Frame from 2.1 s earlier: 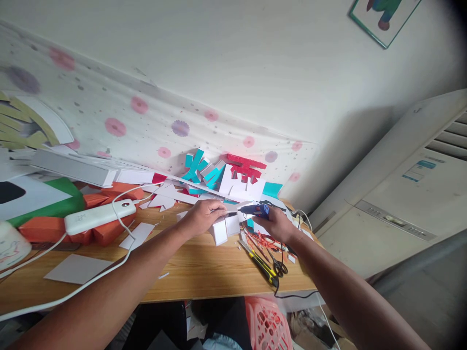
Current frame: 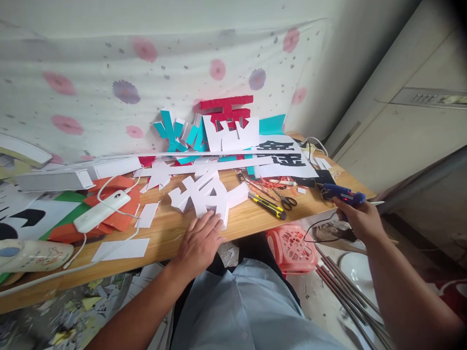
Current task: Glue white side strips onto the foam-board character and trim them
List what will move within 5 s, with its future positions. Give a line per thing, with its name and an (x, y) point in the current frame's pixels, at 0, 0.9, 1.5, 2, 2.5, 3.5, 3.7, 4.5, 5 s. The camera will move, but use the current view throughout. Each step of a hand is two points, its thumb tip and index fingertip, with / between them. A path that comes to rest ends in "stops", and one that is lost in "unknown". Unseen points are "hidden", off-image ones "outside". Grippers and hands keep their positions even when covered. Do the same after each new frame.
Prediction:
blue hot glue gun: (344, 195) (368, 183) (357, 172) (363, 175) (361, 179) stops
right hand: (330, 199)/(337, 205) (359, 187)/(357, 190) (348, 175)/(353, 177) (352, 181)/(363, 179) (269, 214)/(261, 204) (261, 215)/(256, 209) (231, 239)/(229, 228) (223, 248)/(220, 230) (251, 231)/(248, 230)

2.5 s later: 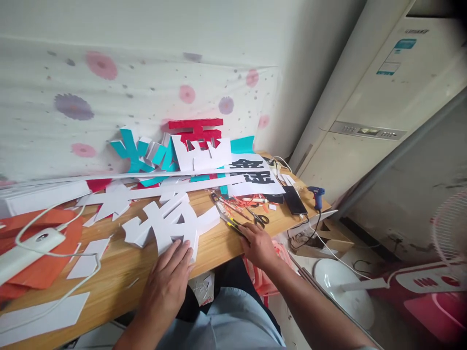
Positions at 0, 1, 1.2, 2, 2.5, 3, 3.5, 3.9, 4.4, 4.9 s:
left hand: (189, 263)/(198, 248) (181, 269)/(190, 257) (182, 268)/(190, 257) (181, 270)/(191, 256) (177, 272)/(190, 256) (177, 270)/(190, 257) (176, 271)/(189, 257) (176, 271)/(190, 256) (181, 272)/(192, 255) (182, 271)/(193, 256)
right hand: (244, 237)/(235, 227) (235, 241)/(230, 234) (202, 276)/(199, 262) (192, 290)/(189, 267) (223, 263)/(221, 261) (226, 265)/(221, 257) (212, 293)/(215, 285) (221, 275)/(221, 274) (226, 268)/(224, 277) (228, 268)/(227, 280)

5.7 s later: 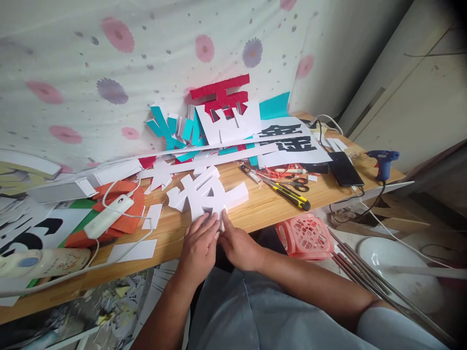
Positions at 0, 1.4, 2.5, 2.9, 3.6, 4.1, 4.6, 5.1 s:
white foam-board character 发: (205, 195) (202, 197) (198, 203) (196, 202) (198, 202) (196, 200) (196, 199) (197, 196)
left hand: (214, 233)/(223, 220) (218, 233)/(226, 225) (214, 250)/(219, 230) (215, 251)/(218, 229) (216, 252)/(218, 231) (216, 253)/(219, 233) (210, 228)/(201, 207) (217, 220)/(202, 198)
right hand: (217, 241)/(220, 209) (244, 238)/(240, 223) (230, 234)/(234, 231) (228, 247)/(229, 248) (238, 253)/(236, 255) (204, 220)/(199, 201) (208, 227)/(199, 204) (209, 231)/(197, 203)

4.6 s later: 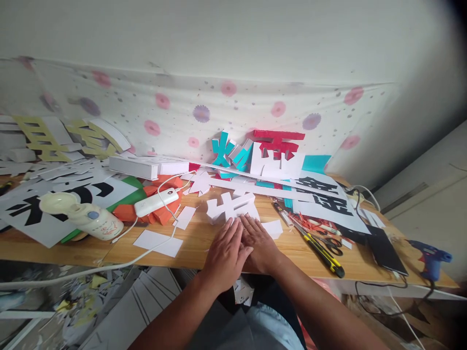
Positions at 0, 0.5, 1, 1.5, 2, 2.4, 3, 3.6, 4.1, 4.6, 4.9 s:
white foam-board character 发: (238, 216) (237, 213) (237, 213) (237, 213) (237, 213) (238, 212) (237, 213) (240, 217) (238, 221) (241, 232) (242, 233)
left hand: (248, 249)/(245, 226) (251, 244)/(244, 217) (250, 244)/(244, 216) (249, 242)/(243, 216) (251, 247)/(244, 221) (252, 247)/(245, 220) (252, 246)/(243, 221) (241, 247)/(239, 226) (230, 260)/(224, 238) (209, 257)/(210, 239) (222, 234)/(220, 228)
right hand: (236, 248)/(235, 222) (236, 252)/(235, 220) (235, 250)/(235, 220) (238, 249)/(235, 220) (251, 247)/(245, 224) (249, 248)/(245, 224) (249, 247)/(245, 224) (245, 243)/(247, 221) (272, 237)/(266, 222) (265, 270)/(264, 255) (263, 236)/(265, 248)

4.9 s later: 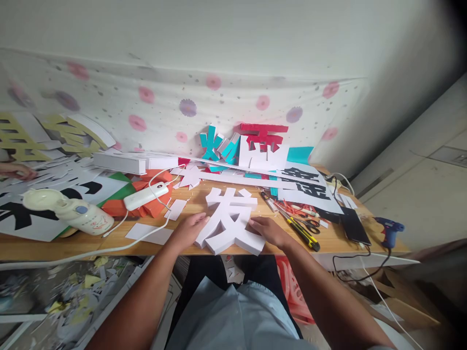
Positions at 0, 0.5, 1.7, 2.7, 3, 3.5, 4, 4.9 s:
white foam-board character 发: (230, 220) (228, 215) (238, 198) (238, 199) (240, 201) (240, 203) stops
left hand: (210, 221)/(210, 217) (220, 223)/(222, 222) (221, 214)/(221, 197) (213, 223)/(214, 203) (214, 226)/(216, 208) (212, 229)/(216, 213) (213, 230)/(217, 215) (213, 232)/(213, 214)
right hand: (248, 220)/(251, 232) (245, 223)/(243, 218) (252, 214)/(253, 201) (250, 213)/(250, 200) (254, 214)/(252, 203) (253, 216)/(251, 207) (255, 216)/(251, 207) (258, 217)/(256, 201)

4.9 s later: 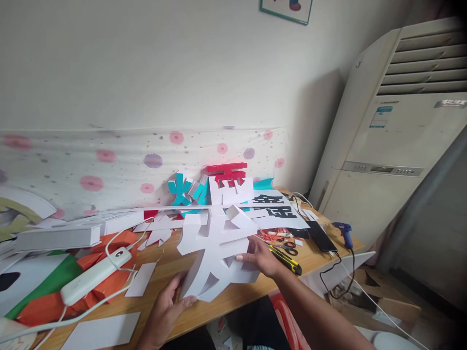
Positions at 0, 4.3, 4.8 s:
white foam-board character 发: (217, 251) (240, 253) (232, 254)
left hand: (193, 295)/(192, 271) (251, 309)/(262, 294) unknown

